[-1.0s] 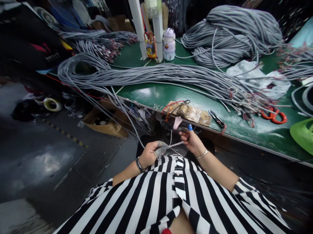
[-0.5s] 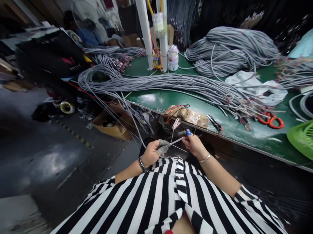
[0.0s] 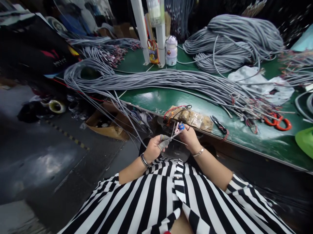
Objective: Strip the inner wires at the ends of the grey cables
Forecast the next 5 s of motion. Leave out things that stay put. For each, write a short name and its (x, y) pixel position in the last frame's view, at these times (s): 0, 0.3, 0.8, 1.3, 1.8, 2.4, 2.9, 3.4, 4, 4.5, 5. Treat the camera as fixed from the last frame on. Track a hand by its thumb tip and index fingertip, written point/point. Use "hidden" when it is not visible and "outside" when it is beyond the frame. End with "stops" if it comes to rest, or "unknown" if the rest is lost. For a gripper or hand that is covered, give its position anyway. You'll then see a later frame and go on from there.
grey cable: (170, 139) (171, 138) (172, 138) (170, 146) (168, 151) (166, 149) (165, 150) (167, 152) (166, 149) (166, 150) (170, 155)
left hand: (170, 141)/(170, 140) (171, 139)/(172, 139) (173, 139)/(172, 139) (169, 149)/(170, 149) (170, 155)/(169, 151) (166, 149)/(163, 150) (166, 150)/(163, 152) (167, 152)/(166, 152) (166, 149)/(164, 150) (165, 148)/(162, 152) (171, 155)/(168, 156)

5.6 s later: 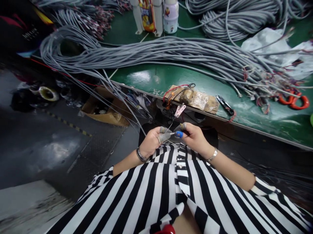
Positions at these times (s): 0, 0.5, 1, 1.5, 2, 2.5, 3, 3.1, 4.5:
grey cable: (171, 135) (166, 131) (166, 132) (167, 135) (170, 142) (168, 135) (169, 138) stops
left hand: (171, 134)/(170, 135) (167, 131)/(163, 136) (166, 132)/(161, 136) (166, 135)/(162, 138) (173, 146)/(168, 145) (168, 135)/(166, 139) (172, 137)/(167, 141) stops
right hand: (177, 133)/(178, 134) (180, 133)/(183, 132) (181, 131)/(186, 132) (176, 133)/(183, 137) (184, 129)/(188, 133) (184, 133)/(190, 136) (183, 135)/(189, 136) (181, 137)/(188, 139) (180, 137)/(188, 141)

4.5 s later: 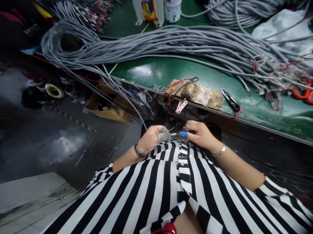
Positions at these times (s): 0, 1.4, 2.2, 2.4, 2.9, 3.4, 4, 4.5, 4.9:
grey cable: (171, 135) (171, 133) (171, 138) (172, 135) (171, 131) (173, 132) (169, 126) (171, 130) (171, 129)
left hand: (174, 135)/(169, 138) (172, 135)/(169, 135) (171, 142)/(171, 143) (174, 138)/(171, 138) (172, 131)/(171, 131) (172, 135)/(171, 136) (170, 130)/(169, 128) (169, 135)/(171, 132) (170, 132)/(168, 131)
right hand: (181, 134)/(190, 138) (181, 134)/(178, 129) (180, 139)/(179, 135) (176, 136)/(178, 132) (180, 132)/(181, 129) (190, 123)/(193, 120) (181, 135)/(182, 132) (186, 130)/(186, 133) (182, 128)/(183, 132)

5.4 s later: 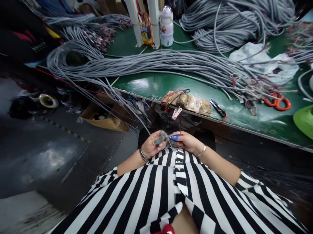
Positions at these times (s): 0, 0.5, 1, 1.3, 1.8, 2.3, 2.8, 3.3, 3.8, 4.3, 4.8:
grey cable: (165, 137) (166, 129) (168, 129) (162, 132) (161, 132) (169, 137) (164, 134) (153, 129) (159, 133) (167, 125) (170, 124)
black thread snips: (218, 109) (218, 109) (218, 109) (218, 107) (206, 115) (182, 133) (189, 129) (181, 138) (182, 132) (183, 117) (182, 115)
left hand: (164, 138)/(164, 138) (165, 132)/(164, 131) (168, 131)/(166, 134) (163, 135)/(162, 137) (163, 137)/(160, 137) (170, 138)/(167, 141) (166, 136)/(164, 138) (156, 132)/(156, 131) (159, 136)/(159, 134) (166, 127)/(167, 124) (169, 126)/(171, 123)
right hand: (173, 138)/(173, 140) (173, 138)/(180, 145) (179, 139)/(179, 142) (219, 111)/(223, 105) (207, 120)/(206, 121) (183, 138)/(183, 136) (185, 132)/(185, 134) (184, 135)/(192, 154) (185, 129)/(190, 145) (184, 110)/(183, 120) (182, 106)/(180, 116)

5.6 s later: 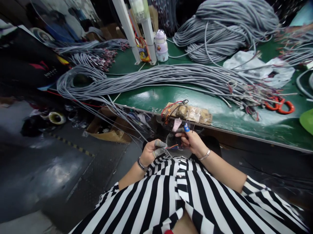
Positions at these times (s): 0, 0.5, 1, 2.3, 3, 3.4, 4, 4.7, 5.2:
grey cable: (166, 149) (155, 150) (167, 154) (168, 153) (163, 145) (166, 148) (168, 151) (168, 152) (168, 148)
black thread snips: (185, 131) (182, 139) (178, 146) (177, 147) (182, 140) (180, 149) (179, 152) (177, 151) (184, 146)
left hand: (165, 149)/(164, 146) (155, 153)/(157, 152) (167, 154)/(167, 155) (167, 157)/(167, 155) (161, 150)/(162, 149) (165, 151)/(165, 152) stops
right hand: (184, 126)/(179, 136) (179, 139)/(180, 141) (172, 150)/(172, 145) (175, 152)/(173, 153) (183, 144)/(178, 138) (180, 151)/(175, 144) (178, 153)/(178, 154) (177, 154)/(178, 155) (179, 146)/(180, 151)

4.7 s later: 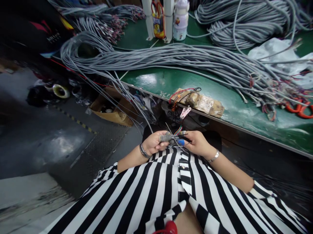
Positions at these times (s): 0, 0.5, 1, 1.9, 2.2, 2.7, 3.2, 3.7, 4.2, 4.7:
grey cable: (171, 137) (172, 134) (129, 123) hidden hidden hidden hidden hidden hidden hidden
black thread snips: (181, 138) (189, 134) (230, 120) (240, 104) (242, 104) (242, 106) (241, 108) (244, 112) stops
grey cable: hidden hidden hidden (156, 64) (164, 61) (278, 137) (176, 145) (148, 149) (168, 141) (170, 137)
left hand: (171, 138)/(168, 138) (170, 136)/(168, 137) (135, 130)/(136, 129) (161, 67)/(156, 64) (165, 64)/(161, 64) (277, 142)/(271, 134) (175, 146)/(174, 148) (145, 149)/(146, 153) (166, 142)/(168, 140) (167, 139)/(171, 136)
right hand: (180, 141)/(180, 143) (184, 134)/(183, 138) (232, 119)/(226, 124) (241, 108)/(242, 105) (242, 108)/(244, 106) (243, 109)/(245, 106) (245, 108)/(244, 109) (215, 131)/(208, 125) (185, 134)/(182, 139) (193, 135)/(198, 137)

